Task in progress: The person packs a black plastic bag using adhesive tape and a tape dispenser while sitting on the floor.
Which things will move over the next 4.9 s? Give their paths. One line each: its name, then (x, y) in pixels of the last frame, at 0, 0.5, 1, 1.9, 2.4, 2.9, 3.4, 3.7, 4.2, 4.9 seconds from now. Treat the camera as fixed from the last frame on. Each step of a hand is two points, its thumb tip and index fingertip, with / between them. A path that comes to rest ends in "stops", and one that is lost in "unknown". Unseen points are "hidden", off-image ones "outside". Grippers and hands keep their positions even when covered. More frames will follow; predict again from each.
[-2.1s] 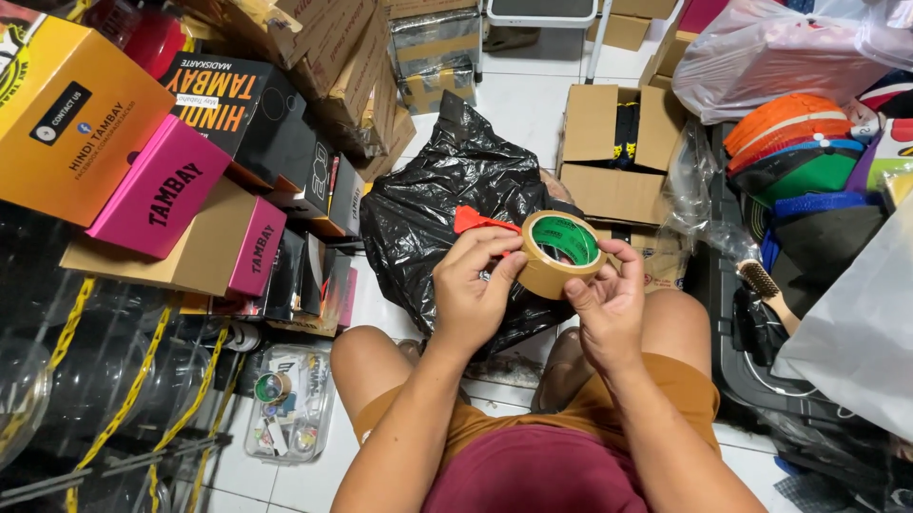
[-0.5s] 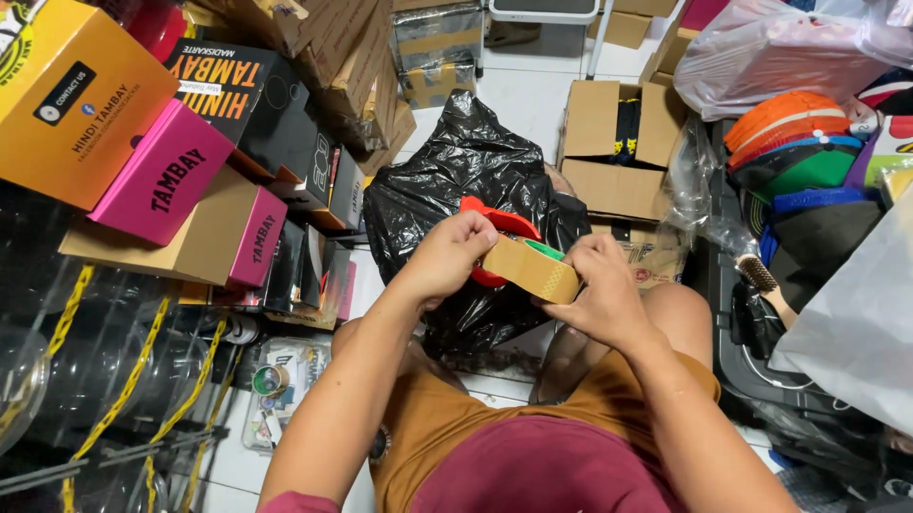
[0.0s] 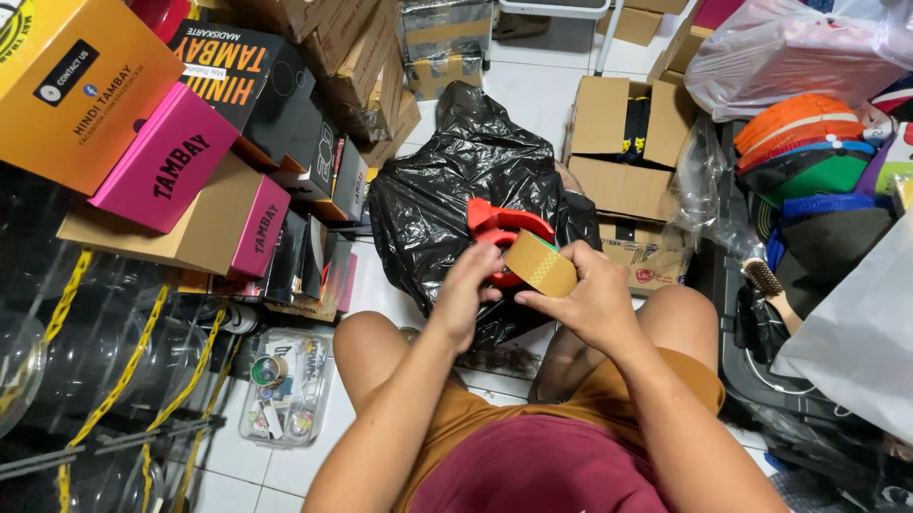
brown packing tape roll: (539, 264) (510, 262) (497, 262) (477, 297) (447, 315) (418, 295) (442, 283) (467, 282) (474, 275) (470, 252)
red tape dispenser: (502, 229) (502, 229) (502, 229) (502, 229) (502, 229) (489, 229) (502, 243) (500, 238) (524, 250) (533, 249)
left hand: (493, 244)/(492, 235) (465, 273)/(485, 222) (466, 234)/(464, 237) (441, 281)/(367, 205) (460, 347)/(437, 292) (422, 316)/(406, 260) (423, 289)/(425, 246) (441, 287)/(451, 249) (469, 280)/(459, 231) (489, 268)/(467, 207)
right hand: (523, 299)/(556, 269) (507, 299)/(529, 287) (480, 303)/(520, 278) (469, 270)/(459, 242) (449, 285)/(441, 272) (481, 272)/(507, 237) (522, 239)/(539, 205) (519, 237)/(534, 237) (501, 275)/(533, 250) (499, 299)/(545, 249)

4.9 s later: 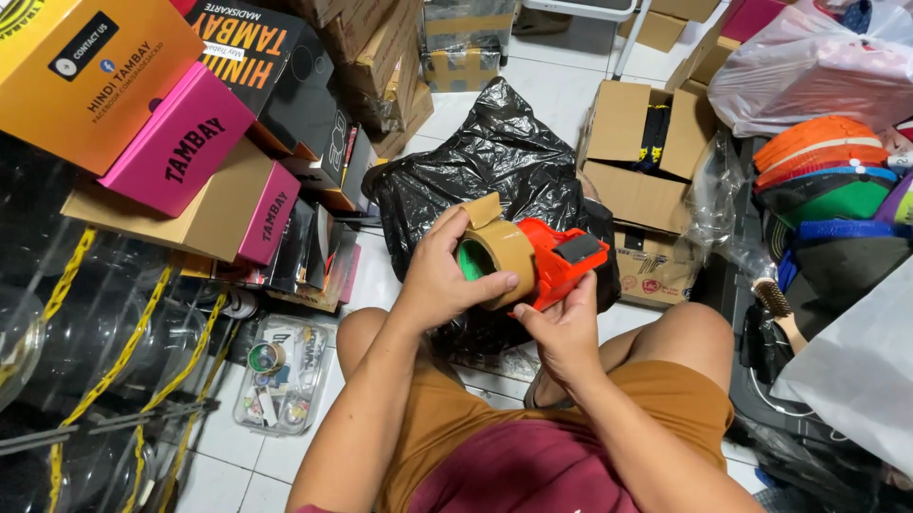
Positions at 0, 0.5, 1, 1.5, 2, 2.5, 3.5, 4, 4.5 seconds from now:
brown packing tape roll: (495, 262) (505, 251) (519, 246) (527, 257) (542, 284) (541, 297) (543, 272) (534, 260) hidden
red tape dispenser: (556, 261) (561, 260) (577, 249) (574, 270) (583, 313) (568, 335) (572, 305) (570, 297) (547, 320)
left hand: (515, 280)/(494, 215) (521, 300)/(506, 205) (546, 306)/(539, 212) (540, 322)/(534, 217) (542, 346)/(549, 233) (504, 289)/(466, 208) (557, 290)/(551, 318) (588, 299)/(569, 321) (596, 255)/(576, 292)
right hand: (516, 308)/(565, 261) (519, 307)/(565, 246) (534, 307)/(566, 248) (567, 336)/(555, 293) (658, 343)/(569, 270) (557, 379)/(544, 323) (525, 349)/(551, 286) (519, 326)/(544, 279) (523, 343)/(537, 292)

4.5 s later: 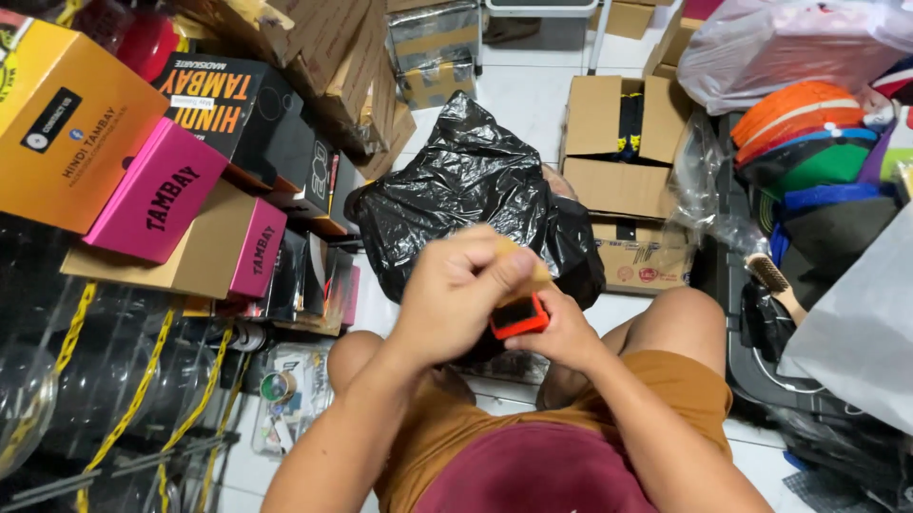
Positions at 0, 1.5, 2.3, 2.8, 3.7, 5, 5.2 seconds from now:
brown packing tape roll: hidden (465, 210) (491, 230) (463, 209) (454, 186) hidden hidden
red tape dispenser: (519, 313) (478, 186) (509, 214) (474, 185) (457, 162) (590, 344) (593, 338)
black plastic bag: (471, 200) (457, 240) (477, 241) (478, 252) (472, 247) (460, 142) (455, 135)
left hand: (531, 246)/(522, 284) (415, 142)/(410, 72) (414, 153)/(418, 122) (403, 147)/(399, 91) (391, 149)/(402, 100) (499, 188)/(556, 168) (497, 175)/(558, 140)
right hand: (507, 338)/(518, 286) (490, 200)/(486, 188) (524, 230)/(517, 219) (489, 197)/(489, 194) (473, 173)/(475, 174) (615, 381)/(599, 344) (614, 373)/(599, 335)

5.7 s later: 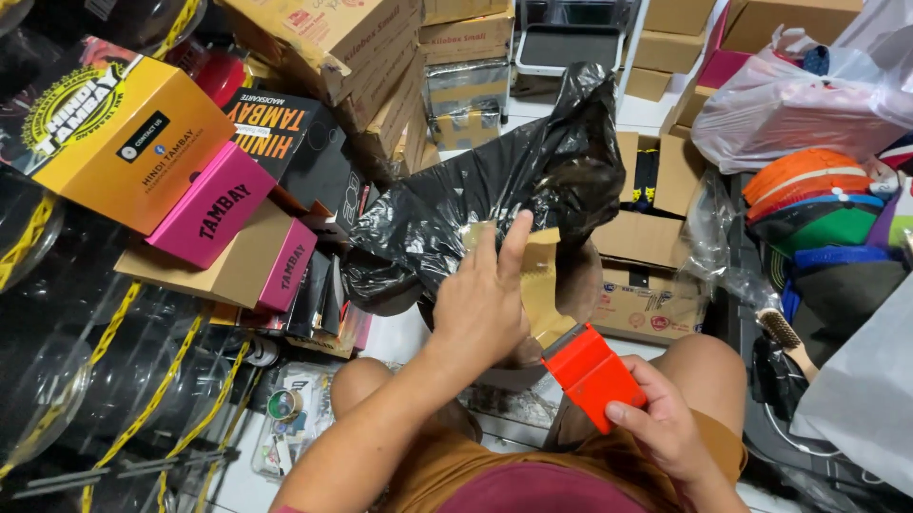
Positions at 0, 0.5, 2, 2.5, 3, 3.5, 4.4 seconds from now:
brown packing tape roll: hidden hidden (528, 361) hidden hidden hidden (534, 316)
red tape dispenser: (592, 376) (583, 360) (550, 348) (520, 338) (511, 316) stops
black plastic bag: (488, 192) (502, 253) (502, 253) (502, 253) (502, 253) (511, 251) (513, 169)
left hand: (503, 291)/(522, 214) (477, 267)/(502, 196) (445, 354)/(450, 337) (439, 366)/(434, 360) (413, 364)/(403, 372) (499, 100)/(447, 23) (521, 235)/(525, 230)
right hand: (609, 404)/(598, 380) (597, 399)/(584, 378) (553, 412)/(551, 383) (557, 357)/(563, 348) (546, 355)/(547, 321) (556, 305)/(527, 284) (510, 160)/(504, 155)

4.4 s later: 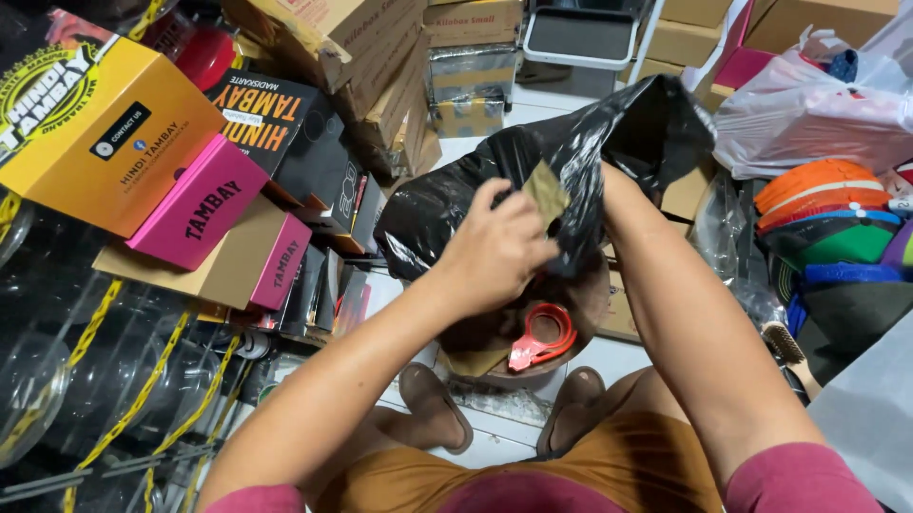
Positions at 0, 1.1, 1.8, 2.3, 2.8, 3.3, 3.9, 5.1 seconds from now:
brown packing tape roll: (548, 329) (548, 329) (548, 329) (550, 328) (532, 352) (594, 250) (578, 326) (536, 329)
red tape dispenser: (541, 336) (541, 336) (541, 336) (539, 341) (517, 382) (555, 338) (590, 319) (561, 318)
black plastic bag: (535, 178) (498, 206) (495, 220) (508, 215) (507, 220) (486, 228) (499, 239) (499, 232)
left hand: (544, 254)/(548, 249) (524, 300)/(541, 282) (550, 249)/(556, 186) (529, 251)/(554, 196) (540, 260)/(539, 246) (484, 210)/(541, 230) (481, 216)/(480, 209) (497, 181)/(490, 184)
right hand: (532, 169)/(526, 162) (563, 230)/(563, 198) (573, 234)/(580, 195) (538, 376)/(540, 334) (546, 375)/(540, 368) (608, 322)/(587, 279) (588, 318)/(595, 300) (550, 317)/(554, 310)

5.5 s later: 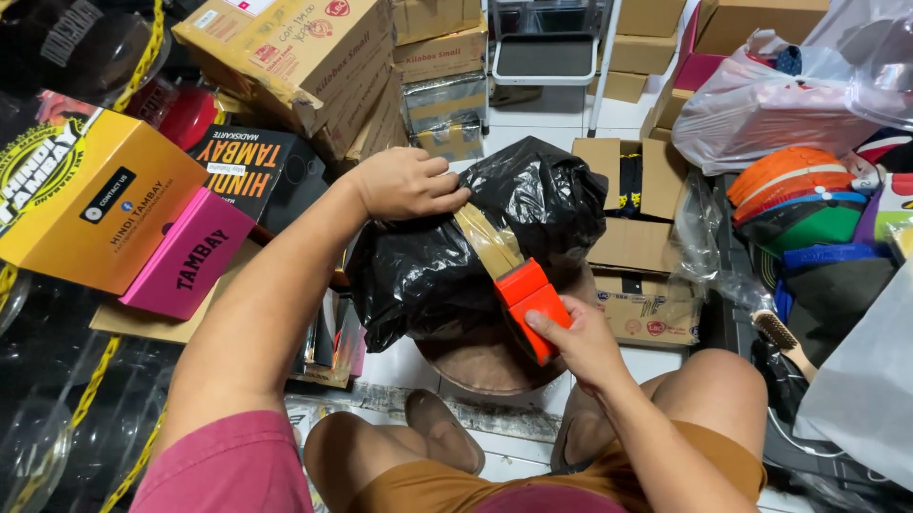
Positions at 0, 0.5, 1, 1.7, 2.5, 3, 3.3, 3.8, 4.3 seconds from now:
red tape dispenser: (534, 308) (528, 317) (530, 313) (565, 355) (576, 397) (553, 382) (568, 395) (674, 307) (597, 257)
black plastic bag: (475, 239) (479, 244) (487, 232) (483, 268) (473, 284) (473, 283) (469, 274) (469, 275) (450, 294)
left hand: (450, 204)/(455, 196) (397, 188)/(403, 187) (473, 275)/(492, 201) (457, 229)/(465, 179) (459, 289)/(472, 248) (484, 300)/(472, 250) (485, 299)/(471, 248) (525, 353)/(533, 303) (461, 402)/(477, 347)
right hand: (528, 315)/(535, 304) (522, 326)/(527, 312) (526, 325)/(529, 311) (561, 365)/(567, 358) (582, 404)/(588, 408) (555, 394)/(580, 396) (564, 409)/(594, 409) (670, 336)/(697, 328) (581, 286)/(594, 282)

